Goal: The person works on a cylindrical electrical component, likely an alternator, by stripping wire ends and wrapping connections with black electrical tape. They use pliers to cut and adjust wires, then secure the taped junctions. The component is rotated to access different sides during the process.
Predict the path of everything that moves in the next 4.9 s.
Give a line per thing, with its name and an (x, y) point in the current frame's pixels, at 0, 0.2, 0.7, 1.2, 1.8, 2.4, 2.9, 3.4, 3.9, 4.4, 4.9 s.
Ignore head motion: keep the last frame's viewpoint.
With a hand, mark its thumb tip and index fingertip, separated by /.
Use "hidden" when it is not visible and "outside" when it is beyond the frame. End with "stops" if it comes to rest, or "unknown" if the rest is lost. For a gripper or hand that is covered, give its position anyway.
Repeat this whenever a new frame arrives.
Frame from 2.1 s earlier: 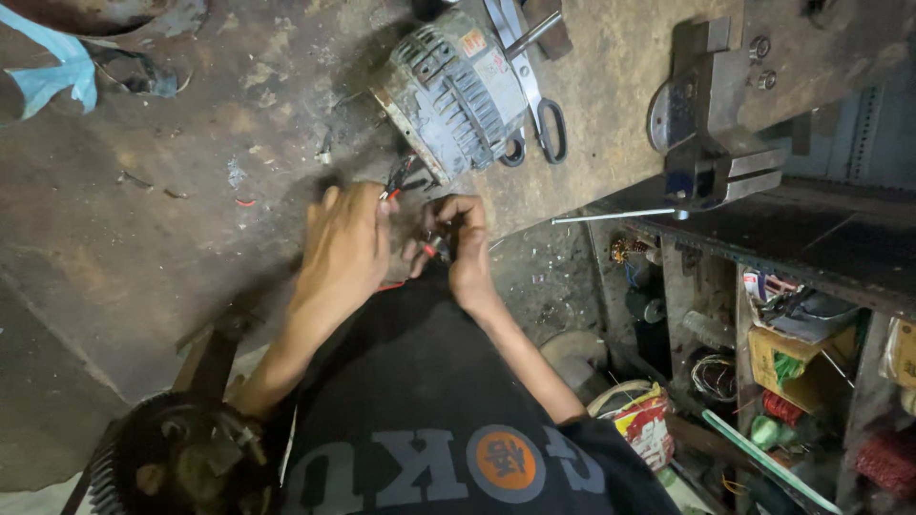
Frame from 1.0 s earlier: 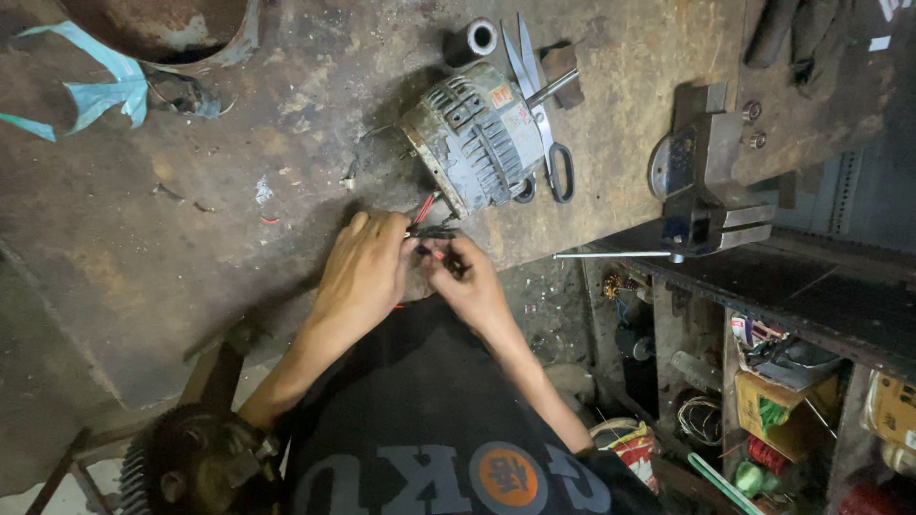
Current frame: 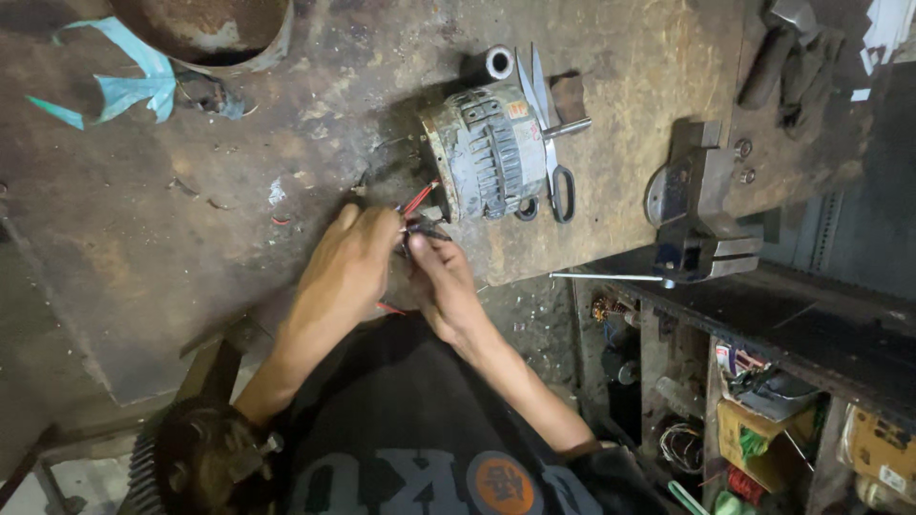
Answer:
roll of black electrical tape: hidden hidden hidden (408, 237) (367, 172) hidden hidden (406, 210) (398, 205) (390, 200) (381, 194)
white cylindrical capacitor: hidden hidden hidden hidden (358, 190) (379, 223) (394, 247) (381, 227) (367, 205) (351, 181) (314, 180)
bundle of red and black wires: (411, 217) (414, 221) (414, 215) (416, 202) (402, 207) (408, 208) (410, 205) (420, 195) (374, 212) (395, 187) (390, 177)
left hand: (393, 242)/(388, 238) (398, 249)/(386, 243) (395, 233)/(395, 210) (384, 219)/(383, 214) (384, 224)/(375, 208) (382, 215)/(381, 202) (386, 218)/(385, 206) (380, 220)/(376, 200) (387, 217)/(368, 209) (386, 206)/(374, 193) (373, 198)/(367, 173)
right hand: (417, 240)/(398, 237) (415, 233)/(401, 231) (420, 227)/(407, 230) (414, 270)/(416, 252) (320, 105)/(384, 170) (418, 253)/(431, 223) (404, 231)/(396, 207) (418, 253)/(400, 234) (378, 206)/(340, 135) (379, 172)/(363, 121) (394, 201)/(378, 163)

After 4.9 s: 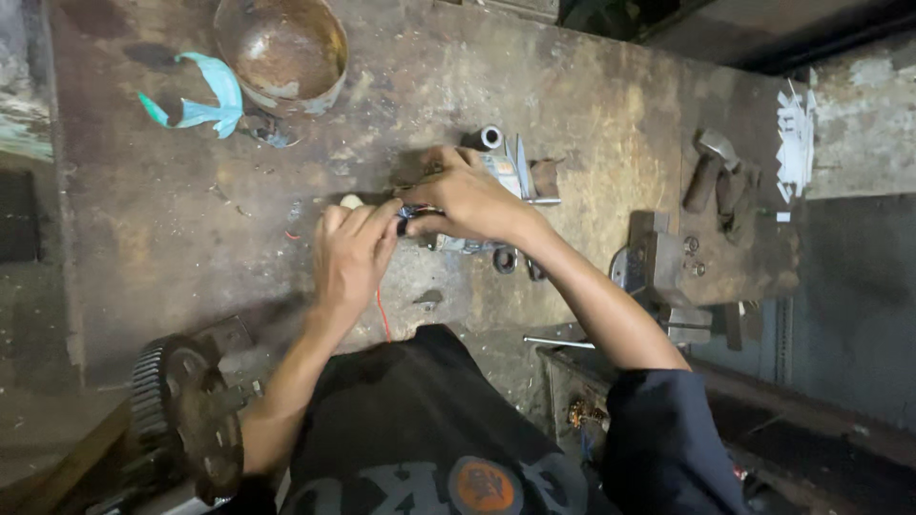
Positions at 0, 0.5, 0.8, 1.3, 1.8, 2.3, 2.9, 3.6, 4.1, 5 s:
roll of black electrical tape: (402, 225) (401, 220) (393, 211) (382, 199) (394, 215) (407, 234) (376, 178) (386, 207) (394, 228) hidden
white cylindrical capacitor: (351, 205) (357, 215) (361, 221) (358, 249) (368, 222) (368, 224) (369, 227) (371, 252) (364, 249) hidden
bundle of red and black wires: (412, 212) (410, 202) (412, 200) (403, 207) (399, 195) (413, 195) (397, 197) (400, 202) (407, 197) (403, 212)
left hand: (396, 226)/(396, 203) (394, 215)/(389, 196) (384, 239)/(406, 209) (379, 199)/(360, 196) (389, 217)/(370, 173) (391, 226)/(401, 200) (360, 200)/(324, 184) (398, 215)/(394, 210) (393, 208)/(398, 212) (390, 219)/(385, 216)
right hand: (411, 232)/(402, 201) (412, 218)/(401, 195) (413, 215)/(399, 197) (417, 221)/(401, 202) (414, 202)/(397, 186) (420, 206)/(405, 194) (412, 208)/(400, 190) (405, 266)/(418, 222) (389, 248)/(411, 240) (479, 214)/(461, 226)

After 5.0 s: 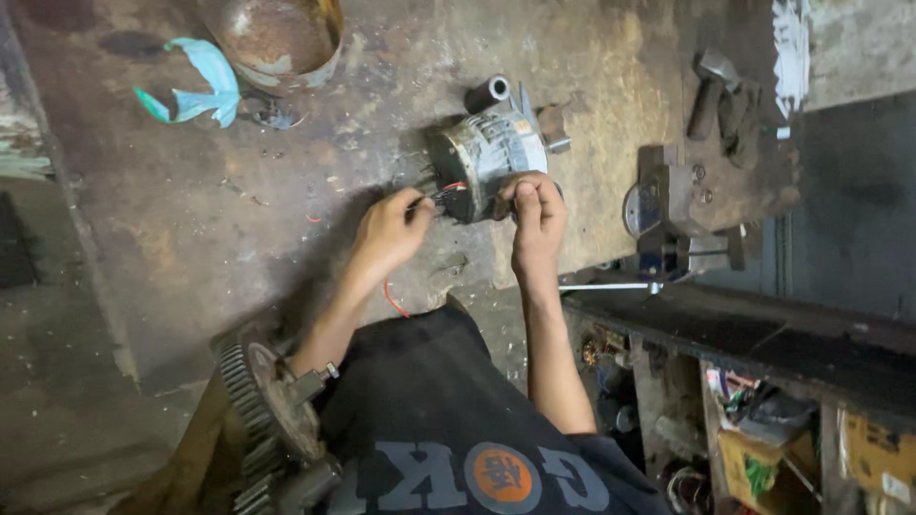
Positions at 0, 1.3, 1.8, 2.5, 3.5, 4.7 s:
grey cylindrical electric motor: (490, 166) (490, 166) (450, 160) (438, 184) (382, 224) (361, 229)
white cylindrical capacitor: hidden hidden hidden (341, 249) (277, 178) (287, 197)
bundle of red and black wires: (438, 195) (382, 171) (405, 184) (373, 221) (332, 173) (330, 199)
left hand: (430, 204)/(423, 202) (379, 193)/(368, 176) (400, 199)/(391, 194) (427, 263)/(402, 245) (375, 176)/(365, 177) (284, 243)/(312, 218)
right hand: (526, 183)/(507, 198) (449, 154)/(447, 148) (505, 163)/(520, 133) (490, 235)/(478, 155) (441, 230)/(431, 223) (401, 144)/(367, 166)

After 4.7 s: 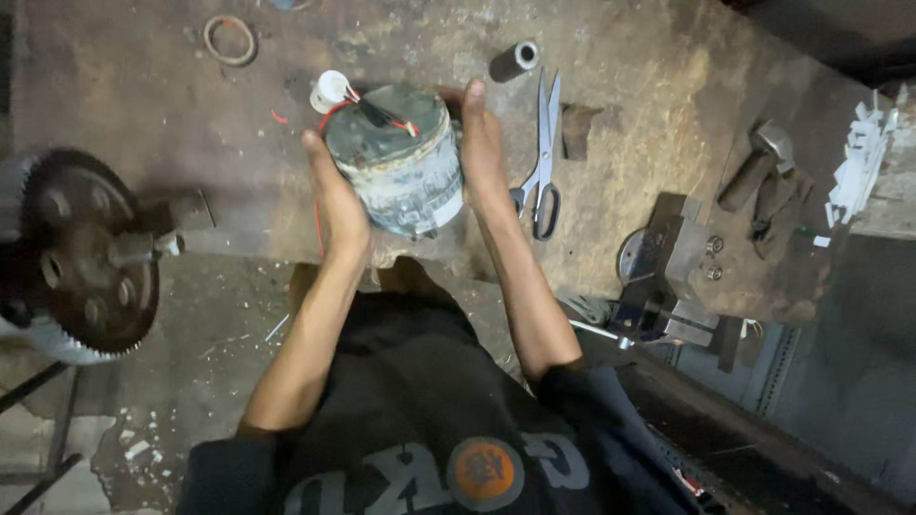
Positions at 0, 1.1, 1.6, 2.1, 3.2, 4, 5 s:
grey cylindrical electric motor: (396, 160) (438, 208) (406, 186) (382, 185) (418, 155) stops
rusty bowl-shaped metal cover: outside outside outside outside outside (509, 97) outside
white cylindrical capacitor: (331, 92) (380, 175) (361, 147) (416, 143) (385, 63) hidden (380, 258)
bundle of red and black wires: (376, 114) (437, 230) (411, 208) (447, 195) (392, 128) hidden hidden
left hand: (308, 141)/(347, 127) (373, 216)/(379, 184) (362, 182)/(373, 170) (325, 143)/(315, 104) (296, 159)/(317, 153) (437, 143)/outside (203, 10)/outside
right hand: (480, 85)/(429, 96) (517, 194)/(507, 178) (389, 206)/(397, 183) (424, 192)/(434, 176) outside (553, 196)/(564, 177) (421, 252)/(416, 225)

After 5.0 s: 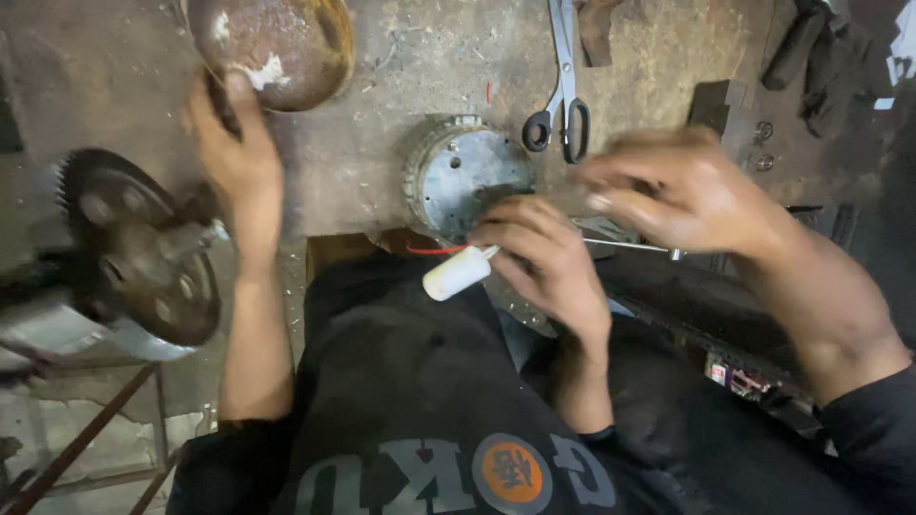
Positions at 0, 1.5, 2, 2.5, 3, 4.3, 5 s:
rusty bowl-shaped metal cover: (272, 43) (232, 30) stops
white cylindrical capacitor: (457, 273) (484, 289) (487, 274) (487, 287) (468, 277) hidden hidden
bundle of red and black wires: hidden (493, 204) (488, 208) (495, 227) (483, 230) (482, 207) (530, 206)
left hand: (237, 89)/(205, 72) (450, 177)/(452, 157) (282, 305)/(289, 293) (192, 330)/(185, 311) (210, 308)/(209, 296) (490, 244)/(478, 205) (520, 218)/(520, 205)
right hand: (490, 257)/(482, 235) (502, 253)/(495, 236) (518, 242)/(509, 227) (497, 245)/(492, 231) (476, 248)/(474, 241) (480, 255)/(473, 238) (529, 224)/(548, 205)

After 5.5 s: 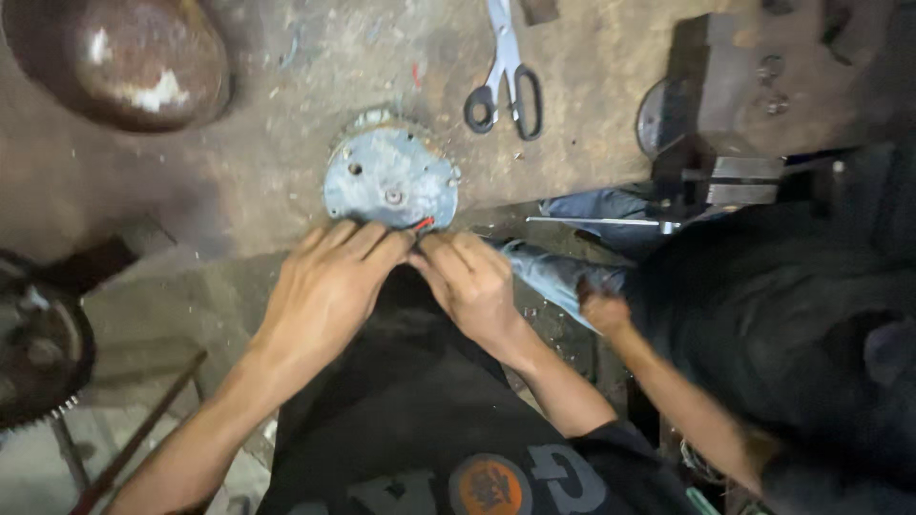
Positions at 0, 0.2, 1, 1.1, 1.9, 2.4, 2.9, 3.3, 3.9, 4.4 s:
bundle of red and black wires: (417, 233) (405, 242) hidden hidden (350, 255) (356, 259) (354, 246) (368, 245) (377, 250) (373, 243)
left hand: (387, 271)/(404, 238) (388, 279)/(407, 247) (321, 379)/(310, 364) (325, 368)/(312, 355) (354, 274)/(325, 240) (329, 273)/(324, 257) (332, 254)/(327, 243) (354, 258)/(339, 245) (359, 255)/(357, 253) (361, 260)/(357, 265)
right hand: (414, 262)/(427, 246) (414, 272)/(427, 263) (342, 420)/(340, 408) (352, 333)/(353, 332) (389, 244)/(377, 213) (368, 271)/(370, 244) (367, 259)/(357, 237) (387, 246)/(372, 229) (400, 256)/(401, 251) (389, 252)/(387, 239)

